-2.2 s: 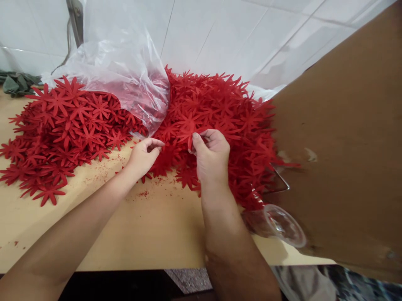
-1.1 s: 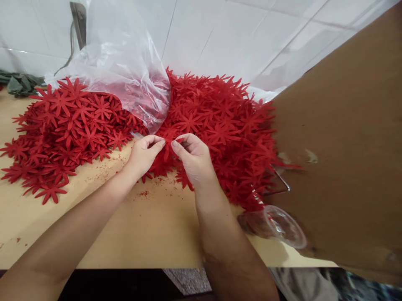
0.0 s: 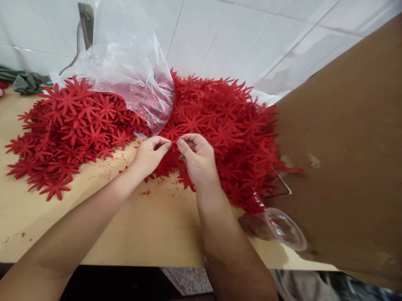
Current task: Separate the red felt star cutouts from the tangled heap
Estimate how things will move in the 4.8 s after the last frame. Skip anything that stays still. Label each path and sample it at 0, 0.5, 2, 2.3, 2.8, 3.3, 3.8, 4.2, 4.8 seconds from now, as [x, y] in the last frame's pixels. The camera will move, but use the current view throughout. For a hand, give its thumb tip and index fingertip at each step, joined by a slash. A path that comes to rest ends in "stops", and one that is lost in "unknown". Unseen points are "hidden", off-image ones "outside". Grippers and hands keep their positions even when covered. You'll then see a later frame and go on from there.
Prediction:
red felt star cutout: hidden hidden hidden hidden hidden [162, 143] [163, 137] [165, 129] [168, 130]
left hand: [171, 144]/[172, 146] [166, 144]/[166, 140] [181, 142]/[177, 147] [153, 126]/[156, 130] [133, 114]/[138, 117] [163, 130]/[158, 142] [160, 137]/[159, 136] [162, 126]/[159, 127] [164, 134]/[162, 135]
right hand: [177, 140]/[181, 141] [188, 136]/[191, 131] [179, 141]/[183, 155] [192, 140]/[199, 126] [128, 181]/[127, 172] [167, 148]/[167, 145] [182, 156]/[182, 148] [249, 221]/[263, 218] [253, 202]/[254, 195]

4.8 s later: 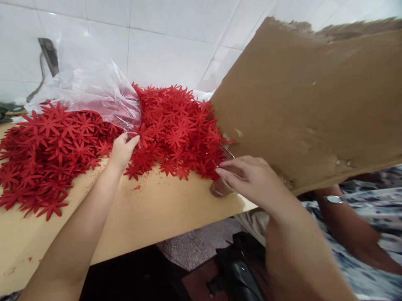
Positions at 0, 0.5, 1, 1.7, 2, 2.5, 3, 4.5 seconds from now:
red felt star cutout: [143, 135] [145, 146] [157, 141] [143, 142] [146, 143] [136, 141] [132, 140] [143, 147]
left hand: [141, 139]/[139, 140] [146, 149]/[145, 150] [155, 151]/[149, 145] [138, 142]/[137, 146] [140, 142]/[140, 145] [134, 141]/[134, 145] [128, 141]/[126, 144] [139, 148]/[139, 151]
right hand: [211, 171]/[212, 168] [146, 145]/[149, 152] [159, 140]/[164, 152] [150, 147]/[153, 156] [155, 144]/[159, 153] [159, 139]/[169, 152] [172, 135]/[177, 134] [158, 145]/[156, 144]

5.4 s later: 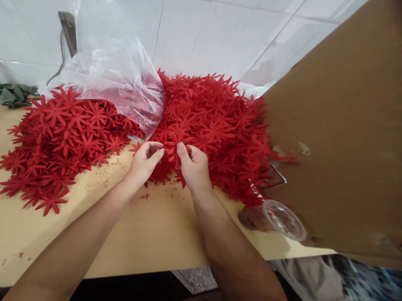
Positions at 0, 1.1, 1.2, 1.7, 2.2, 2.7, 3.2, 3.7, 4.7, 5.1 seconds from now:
red felt star cutout: [176, 145] [139, 132] [147, 135] [154, 144] [169, 147] [149, 141] [150, 139] [168, 151] [165, 148] [164, 146]
left hand: [165, 151]/[163, 147] [138, 135]/[137, 138] [143, 137]/[142, 140] [154, 151]/[152, 142] [173, 154]/[166, 151] [152, 142]/[148, 143] [149, 141]/[144, 143] [168, 153]/[161, 155] [162, 150]/[157, 150] [162, 150]/[157, 149]
right hand: [178, 143]/[180, 159] [172, 147]/[176, 155] [177, 145]/[180, 157] [177, 144]/[180, 154] [173, 148]/[171, 157] [171, 148]/[173, 155] [189, 142]/[191, 146] [172, 153]/[170, 155] [190, 149]/[188, 139] [171, 153]/[171, 145]

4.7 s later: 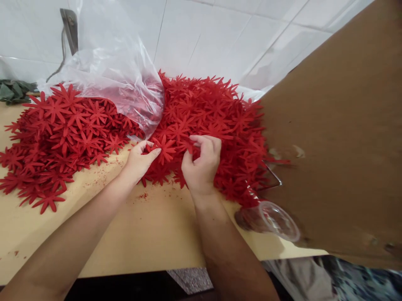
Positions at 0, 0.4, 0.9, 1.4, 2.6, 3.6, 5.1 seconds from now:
red felt star cutout: hidden hidden [176, 147] [175, 146] [162, 154] [153, 138] [163, 150]
left hand: [162, 149]/[157, 149] [162, 150]/[157, 149] [165, 147]/[162, 146] [178, 161]/[171, 151] [162, 159]/[170, 154] [151, 140]/[149, 141] [165, 158]/[165, 151]
right hand: [189, 150]/[187, 139] [170, 152]/[171, 145] [179, 144]/[178, 150] [178, 144]/[177, 152] [188, 140]/[184, 158] [176, 148]/[180, 150] [169, 152]/[170, 147]

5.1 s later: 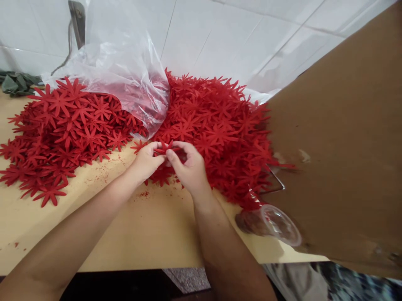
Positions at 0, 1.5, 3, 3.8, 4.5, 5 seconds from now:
red felt star cutout: [166, 149] [170, 148] [174, 149] hidden hidden hidden
red felt star cutout: hidden hidden hidden [159, 159] [178, 149] [173, 146]
left hand: [168, 157]/[168, 150] [169, 147]/[165, 151] [169, 147]/[166, 150] [156, 132]/[165, 138] [176, 154]/[173, 149] [171, 149]/[169, 147]
right hand: [172, 151]/[174, 146] [169, 150]/[172, 157] [179, 147]/[183, 160] [148, 167]/[156, 158] [177, 147]/[180, 159] [173, 150]/[172, 152]

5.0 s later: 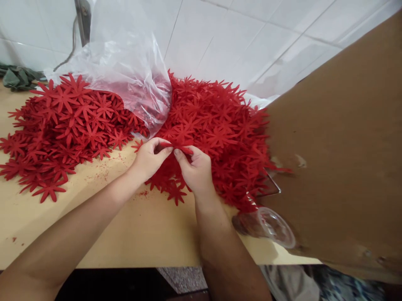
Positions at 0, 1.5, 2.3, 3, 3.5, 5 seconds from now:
red felt star cutout: [175, 146] [177, 147] [171, 144] [157, 135] [160, 136] [154, 134]
red felt star cutout: hidden hidden hidden [179, 147] [181, 150] [201, 152]
left hand: [172, 149]/[171, 147] [173, 146]/[171, 149] [167, 142]/[165, 147] [155, 136]/[151, 134] [160, 140]/[156, 136] [154, 137]/[152, 140]
right hand: [175, 150]/[173, 151] [176, 148]/[175, 152] [171, 152]/[179, 162] [179, 147]/[183, 158] [177, 149]/[179, 155] [205, 141]/[205, 158]

